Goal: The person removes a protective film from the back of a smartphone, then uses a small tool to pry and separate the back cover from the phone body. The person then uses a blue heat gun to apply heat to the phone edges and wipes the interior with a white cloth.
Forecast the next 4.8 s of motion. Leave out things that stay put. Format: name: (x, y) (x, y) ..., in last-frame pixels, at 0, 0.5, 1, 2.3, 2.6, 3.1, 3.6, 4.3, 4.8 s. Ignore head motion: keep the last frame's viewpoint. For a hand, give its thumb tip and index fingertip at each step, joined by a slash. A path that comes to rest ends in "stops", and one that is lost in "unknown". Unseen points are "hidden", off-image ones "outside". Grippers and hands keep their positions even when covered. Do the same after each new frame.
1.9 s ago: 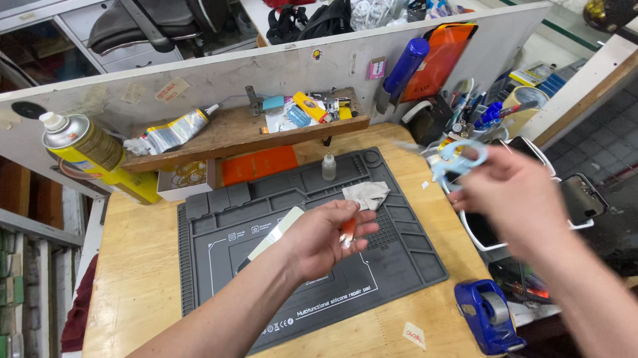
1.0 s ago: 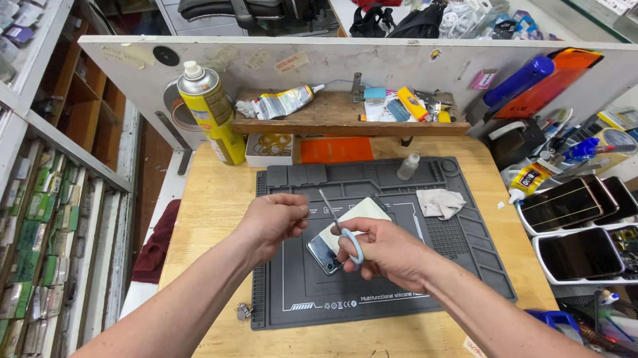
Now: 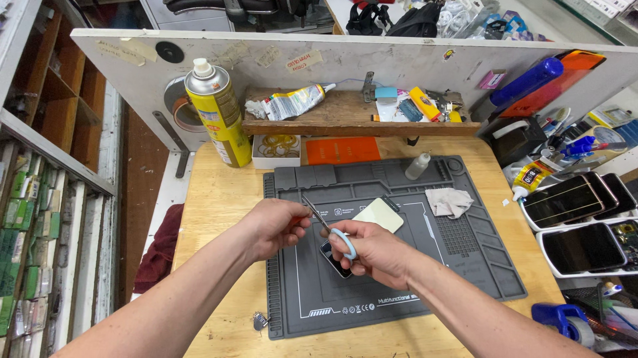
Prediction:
light blue scissors: (330, 232) (301, 222) (297, 212) (302, 208) stops
cream flip smartphone: (363, 234) (363, 234) (363, 234) (368, 241) (367, 241) (367, 244) (372, 241) (379, 249) (377, 250)
thin orange plastic pick: hidden (268, 219) (272, 210) hidden hidden (421, 220) hidden hidden hidden
dark razor blade: (392, 203) (392, 203) (392, 203) (402, 207) (401, 206) (401, 201) (400, 197) (397, 200) (406, 200)
left hand: (307, 211)/(308, 216) (280, 209)/(279, 213) (276, 195)/(280, 193) (392, 205)/(395, 203) (390, 205)/(394, 202) (392, 226)/(376, 198) (395, 211)/(386, 202) (392, 204)/(394, 203) (391, 215)/(384, 204)
right hand: (330, 237)/(324, 237) (298, 225)/(295, 229) (309, 222)/(307, 215) (417, 215)/(414, 215) (410, 212)/(410, 209) (409, 218)/(409, 214) (407, 205)/(409, 206) (405, 205)/(411, 204) (418, 204)/(418, 199)

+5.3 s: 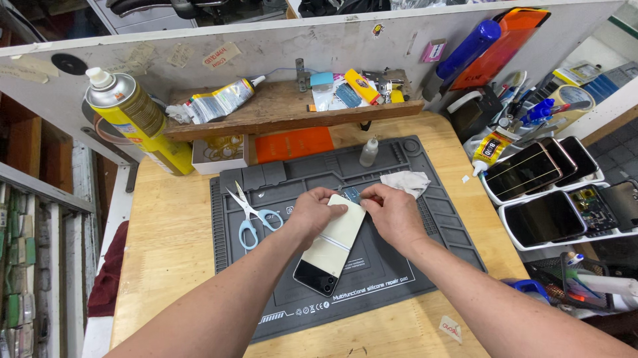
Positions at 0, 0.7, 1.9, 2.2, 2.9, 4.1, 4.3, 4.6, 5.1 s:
cream flip smartphone: (331, 245) (330, 244) (316, 234) (317, 228) (329, 221) stops
left hand: (346, 207)/(342, 200) (346, 208)/(341, 200) (339, 224)/(331, 198) (330, 250)/(311, 212) (346, 245)/(327, 208) (333, 246)/(318, 214) stops
right hand: (363, 202)/(363, 197) (361, 203)/(362, 201) (354, 205)/(365, 195) (358, 196)/(364, 186) (358, 201)/(360, 195) (352, 200)/(354, 196) (347, 200)/(348, 196) (344, 201)/(344, 197) (368, 164)/(389, 138)

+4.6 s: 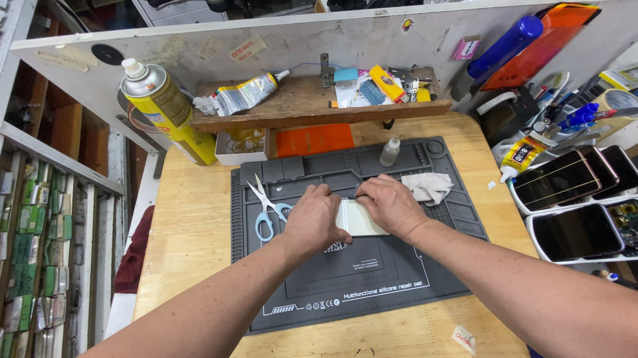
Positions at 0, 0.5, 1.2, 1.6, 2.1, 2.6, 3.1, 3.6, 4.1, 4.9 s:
small clear dropper bottle: (390, 152) (390, 152) (392, 210) (391, 211) (402, 149) (393, 149) stops
right hand: (361, 200)/(362, 196) (389, 163)/(412, 137) (391, 219)/(395, 205) (389, 220)/(393, 206) (398, 159)/(409, 144) (392, 196)/(395, 173) (361, 199)/(364, 196) (359, 199)/(362, 196) (359, 200)/(362, 196) (365, 202)/(368, 198)

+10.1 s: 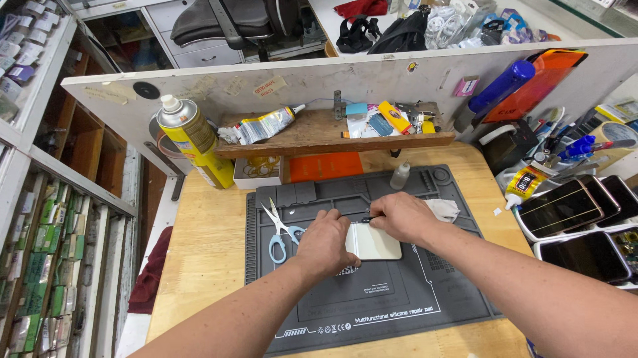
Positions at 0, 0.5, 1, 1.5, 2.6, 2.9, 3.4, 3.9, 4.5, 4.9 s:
cream flip smartphone: (356, 241) (356, 241) (356, 241) (355, 241) (360, 227) stops
dark razor blade: (369, 220) (366, 217) (377, 220) (375, 217) (386, 216) (383, 217) (380, 215) (388, 214) stops
left hand: (357, 267)/(345, 232) (357, 267)/(344, 232) (358, 268)/(345, 232) (358, 267)/(345, 232) (358, 226)/(364, 217) (376, 228)/(367, 222) (377, 230)/(368, 225) (383, 217)/(379, 207) (379, 215)/(377, 215) (378, 214)/(376, 215)
right hand: (374, 225)/(376, 220) (372, 223)/(375, 217) (381, 224)/(383, 218) (380, 223)/(381, 216) (391, 222)/(395, 218) (389, 222)/(394, 219) (388, 221)/(392, 217) (411, 197)/(410, 187) (409, 230)/(413, 225) (409, 229)/(413, 218)

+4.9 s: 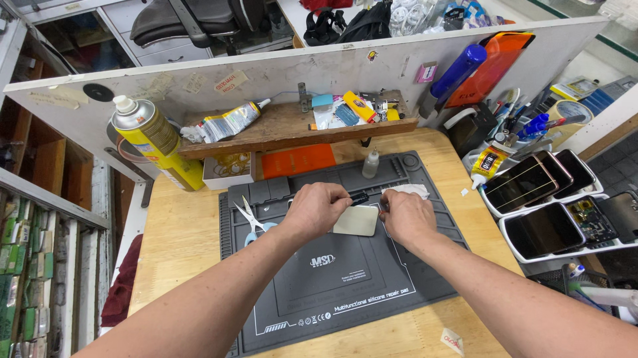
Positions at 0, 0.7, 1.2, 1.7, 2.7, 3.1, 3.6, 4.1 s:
thin orange plastic pick: (383, 208) (390, 186) (382, 186) (363, 204) hidden hidden hidden hidden
right hand: (382, 215)/(386, 205) (394, 195)/(393, 190) (387, 192)/(385, 188) (364, 207)/(366, 200) (361, 209)/(362, 206) stops

